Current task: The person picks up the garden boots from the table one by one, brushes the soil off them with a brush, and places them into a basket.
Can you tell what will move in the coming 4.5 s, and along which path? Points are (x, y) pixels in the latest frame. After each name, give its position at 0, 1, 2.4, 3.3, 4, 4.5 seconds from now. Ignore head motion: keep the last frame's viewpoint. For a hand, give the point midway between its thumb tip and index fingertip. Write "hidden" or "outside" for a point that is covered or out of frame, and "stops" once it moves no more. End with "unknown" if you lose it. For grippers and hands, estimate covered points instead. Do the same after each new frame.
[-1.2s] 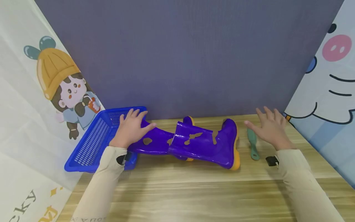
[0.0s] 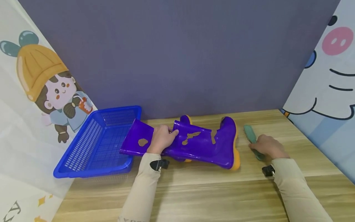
purple rubber boot with orange sole: (206, 144) (216, 137) (221, 135) stops
green hand brush: (254, 141) (259, 117) (231, 116) (225, 122) (215, 131) (216, 131)
left hand: (177, 135) (194, 122) (200, 124) stops
right hand: (258, 149) (262, 125) (237, 126) (232, 131) (223, 138) (223, 139)

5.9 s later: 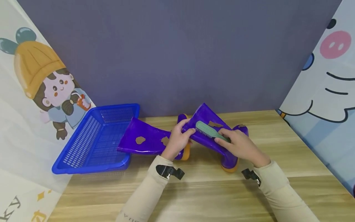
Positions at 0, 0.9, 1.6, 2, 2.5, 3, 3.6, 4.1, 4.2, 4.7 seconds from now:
green hand brush: (212, 132) (218, 131) (222, 130) (215, 130) (219, 129) (221, 125) (214, 133) (218, 131) (220, 130) (224, 126)
right hand: (219, 140) (225, 138) (230, 137) (222, 137) (226, 135) (228, 134) (222, 141) (225, 137) (227, 137) (230, 134)

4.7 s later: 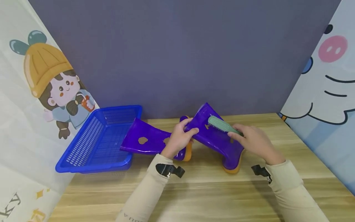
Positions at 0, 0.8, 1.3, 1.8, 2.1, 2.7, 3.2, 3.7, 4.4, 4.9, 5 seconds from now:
green hand brush: (225, 126) (219, 131) (226, 128) (227, 123) (214, 128) (228, 127) (224, 121) (221, 128) (228, 121) (218, 127) (224, 127)
right hand: (231, 135) (227, 139) (233, 137) (235, 133) (224, 137) (236, 136) (232, 133) (229, 138) (235, 131) (226, 134) (230, 133)

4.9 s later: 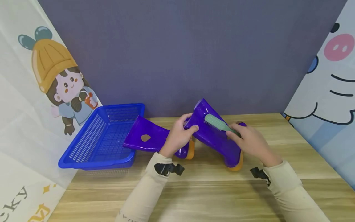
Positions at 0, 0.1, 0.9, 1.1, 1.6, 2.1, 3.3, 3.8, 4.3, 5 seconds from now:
green hand brush: (221, 125) (227, 125) (238, 123) (232, 123) (226, 128) (238, 128) (234, 138) (236, 135) (239, 134) (246, 129)
left hand: (198, 120) (196, 120) (193, 120) (190, 121) stops
right hand: (229, 132) (234, 131) (247, 126) (241, 127) (234, 134) (247, 132) (245, 144) (248, 142) (251, 139) (257, 135)

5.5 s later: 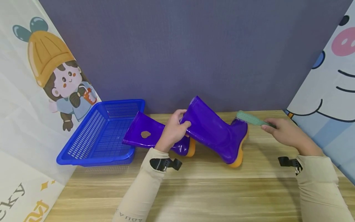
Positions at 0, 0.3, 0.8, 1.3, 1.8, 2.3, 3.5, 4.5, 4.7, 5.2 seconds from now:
purple rubber boot with orange sole: (215, 131) (216, 130) (216, 131) (217, 132) (218, 133) (218, 134) (218, 134) (220, 133) (221, 132) (211, 122)
green hand brush: (254, 120) (257, 117) (253, 118) (251, 121) (247, 127) (251, 127) (257, 127) (259, 122) stops
left hand: (190, 116) (192, 116) (195, 114) (196, 114) (199, 115) (200, 117) (199, 116) (202, 119) (203, 119) (201, 116)
right hand: (265, 126) (266, 123) (263, 122) (260, 124) (256, 129) (260, 130) (268, 131) (268, 126) stops

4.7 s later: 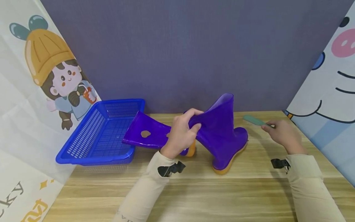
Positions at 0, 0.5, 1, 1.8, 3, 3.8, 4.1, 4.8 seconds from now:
purple rubber boot with orange sole: (221, 133) (211, 122) (215, 125) (225, 132) (228, 131) (232, 132) (227, 133) (213, 133)
green hand brush: (258, 121) (258, 121) (263, 119) (267, 117) (264, 117) stops
left hand: (203, 119) (201, 116) (198, 113) (212, 106) (219, 96) (223, 108) (215, 108) (206, 111)
right hand: (268, 126) (267, 126) (273, 123) (277, 121) stops

